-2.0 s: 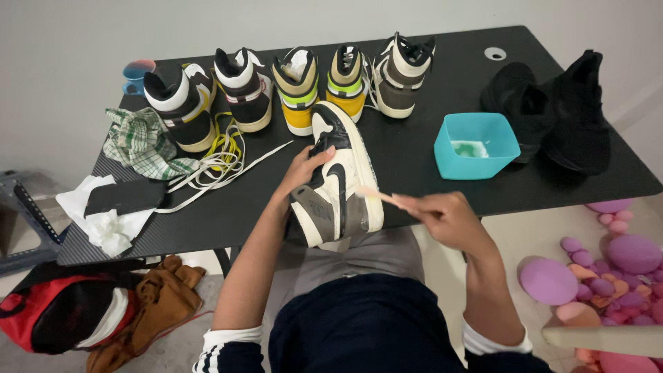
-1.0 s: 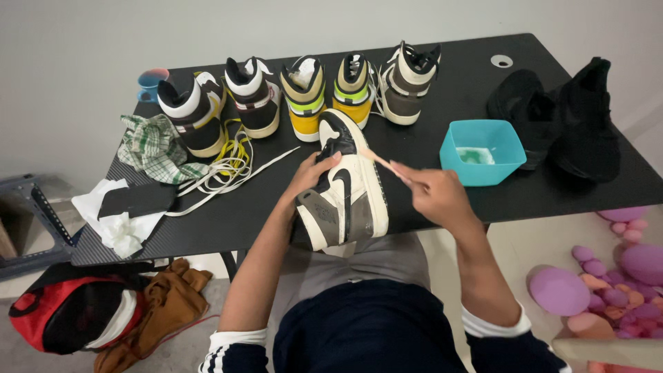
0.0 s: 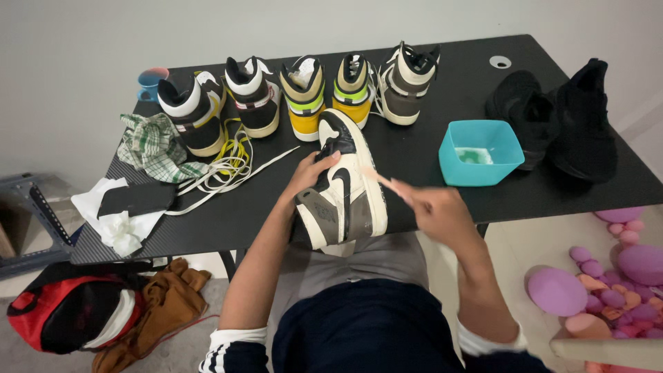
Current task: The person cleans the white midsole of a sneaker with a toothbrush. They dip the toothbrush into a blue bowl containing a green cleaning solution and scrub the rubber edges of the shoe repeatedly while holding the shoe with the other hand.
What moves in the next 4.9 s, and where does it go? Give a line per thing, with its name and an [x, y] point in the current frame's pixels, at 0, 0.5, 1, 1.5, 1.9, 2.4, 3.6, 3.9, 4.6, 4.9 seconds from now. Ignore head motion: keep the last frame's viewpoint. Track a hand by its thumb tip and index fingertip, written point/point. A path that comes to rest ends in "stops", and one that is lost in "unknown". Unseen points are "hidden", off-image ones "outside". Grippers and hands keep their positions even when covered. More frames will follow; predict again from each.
peach toothbrush: [392, 185] [383, 170] [402, 217] [399, 202] [400, 204] [390, 220] [382, 220] [376, 203] [385, 214] [374, 182]
right hand: [410, 197]/[403, 202] [402, 184]/[387, 176] [428, 225]/[412, 228] [428, 206]/[412, 212] [422, 220]/[410, 217] [406, 254]/[395, 220] [403, 269]/[388, 224] [393, 244]/[376, 206] [402, 247]/[391, 223] [390, 215]/[379, 190]

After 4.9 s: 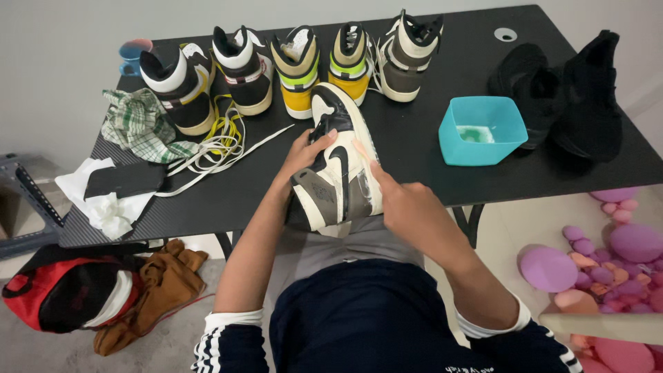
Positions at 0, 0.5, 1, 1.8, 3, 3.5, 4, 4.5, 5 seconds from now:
peach toothbrush: [371, 162] [370, 155] [370, 149] [364, 135] [375, 127] [384, 154] [377, 154] [367, 130] [353, 125]
right hand: [387, 195]/[376, 170] [394, 190]/[370, 156] [390, 186]/[369, 151] [382, 160]/[364, 143] [389, 153]/[376, 130] [402, 184]/[387, 156] [402, 188]/[379, 155] [388, 166]/[367, 136] [374, 155]/[356, 130]

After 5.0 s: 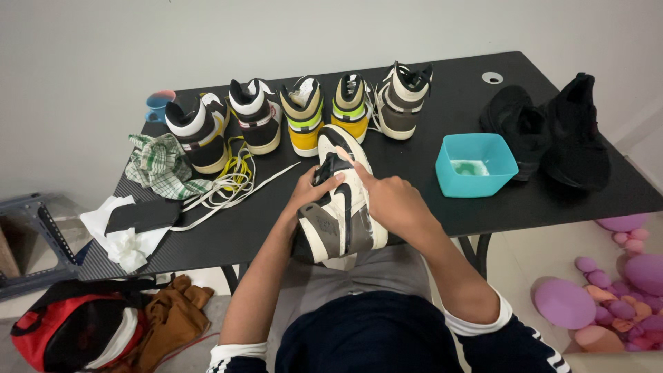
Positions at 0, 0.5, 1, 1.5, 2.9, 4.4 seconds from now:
peach toothbrush: [354, 164] [370, 175] [375, 179] [387, 202] [390, 203] [394, 221]
right hand: [374, 190]/[358, 168] [383, 200]/[371, 181] [393, 202]/[377, 181] [405, 225]/[389, 206] [407, 231]/[390, 210] [413, 246]/[399, 240]

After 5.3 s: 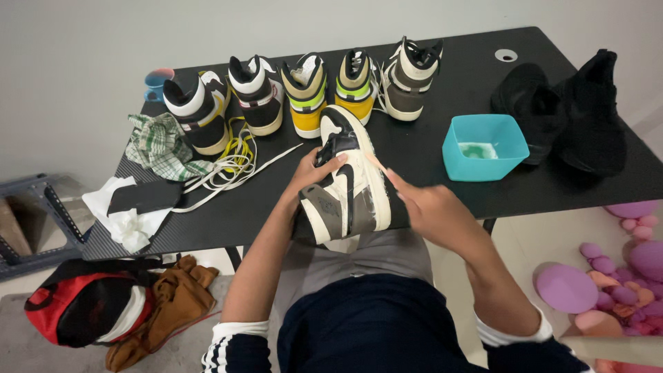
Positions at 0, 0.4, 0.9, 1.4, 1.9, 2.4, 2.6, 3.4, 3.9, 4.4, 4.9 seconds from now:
peach toothbrush: [387, 173] [387, 177] [388, 183] [400, 185] [400, 171] [391, 146] [391, 149] [395, 174] [396, 178] [386, 192] [400, 162]
left hand: [349, 153]/[336, 161] [348, 154]/[332, 161] [348, 155]/[332, 161] [347, 156]/[335, 158] [349, 160]/[341, 153] [349, 161]/[341, 154] [347, 160]/[340, 156] [347, 160]/[340, 155] [346, 160]/[339, 156] [347, 160]/[338, 156] [343, 165]/[339, 141]
right hand: [406, 197]/[387, 176] [402, 201]/[385, 178] [401, 209]/[387, 191] [420, 207]/[406, 194] [424, 173]/[406, 169] [408, 149]/[395, 149] [414, 154]/[398, 155] [416, 175]/[405, 176] [414, 179]/[408, 186] [412, 190]/[406, 201] [404, 169]/[399, 183]

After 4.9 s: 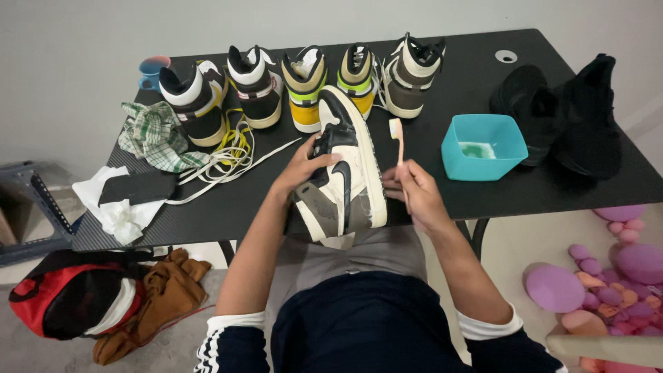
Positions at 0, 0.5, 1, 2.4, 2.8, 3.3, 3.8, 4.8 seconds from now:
peach toothbrush: [400, 159] [404, 169] [405, 174] [403, 176] [411, 170] [398, 196] [401, 169] [411, 155]
left hand: [343, 160]/[339, 136] [342, 147]/[322, 155] [319, 199]/[328, 137] [337, 182]/[320, 130] [337, 181]/[324, 161] [332, 184]/[319, 155] [332, 184]/[320, 158] [307, 179]/[298, 143]
right hand: [403, 166]/[398, 180] [408, 173]/[399, 184] [406, 176]/[398, 189] [403, 176]/[397, 190] [412, 174]/[406, 186] [410, 196]/[408, 198] [427, 175]/[427, 187] [414, 153]/[396, 168]

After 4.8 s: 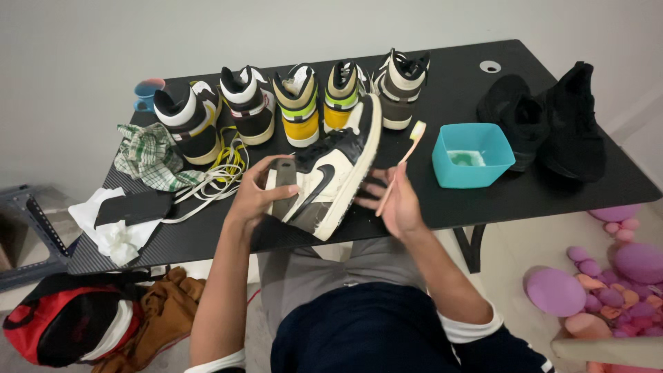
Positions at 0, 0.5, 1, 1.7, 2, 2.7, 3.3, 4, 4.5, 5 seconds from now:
white, black and brown high-top sneaker: [330, 173] [344, 179] [332, 179] [335, 180] [331, 180] [329, 179] [322, 178] stops
peach toothbrush: [400, 166] [409, 180] [414, 173] [356, 221] [382, 196] [423, 187] [505, 153] [493, 148] [491, 149] [526, 137]
left hand: [299, 193]/[289, 159] [297, 178]/[283, 156] [287, 177]/[280, 166] [294, 171]/[286, 165] [295, 168]/[287, 162] [284, 170]/[282, 163] [278, 175]/[285, 166] [286, 172]/[296, 158] [285, 172]/[294, 160] [285, 178]/[288, 165]
right hand: [403, 163]/[386, 179] [393, 182]/[391, 167] [418, 180]/[407, 211] [372, 233]/[364, 226] [394, 216]/[389, 206] [434, 207]/[433, 190] [526, 158]/[520, 159] [525, 130]/[509, 142] [520, 130]/[506, 142] [545, 143]/[534, 127]

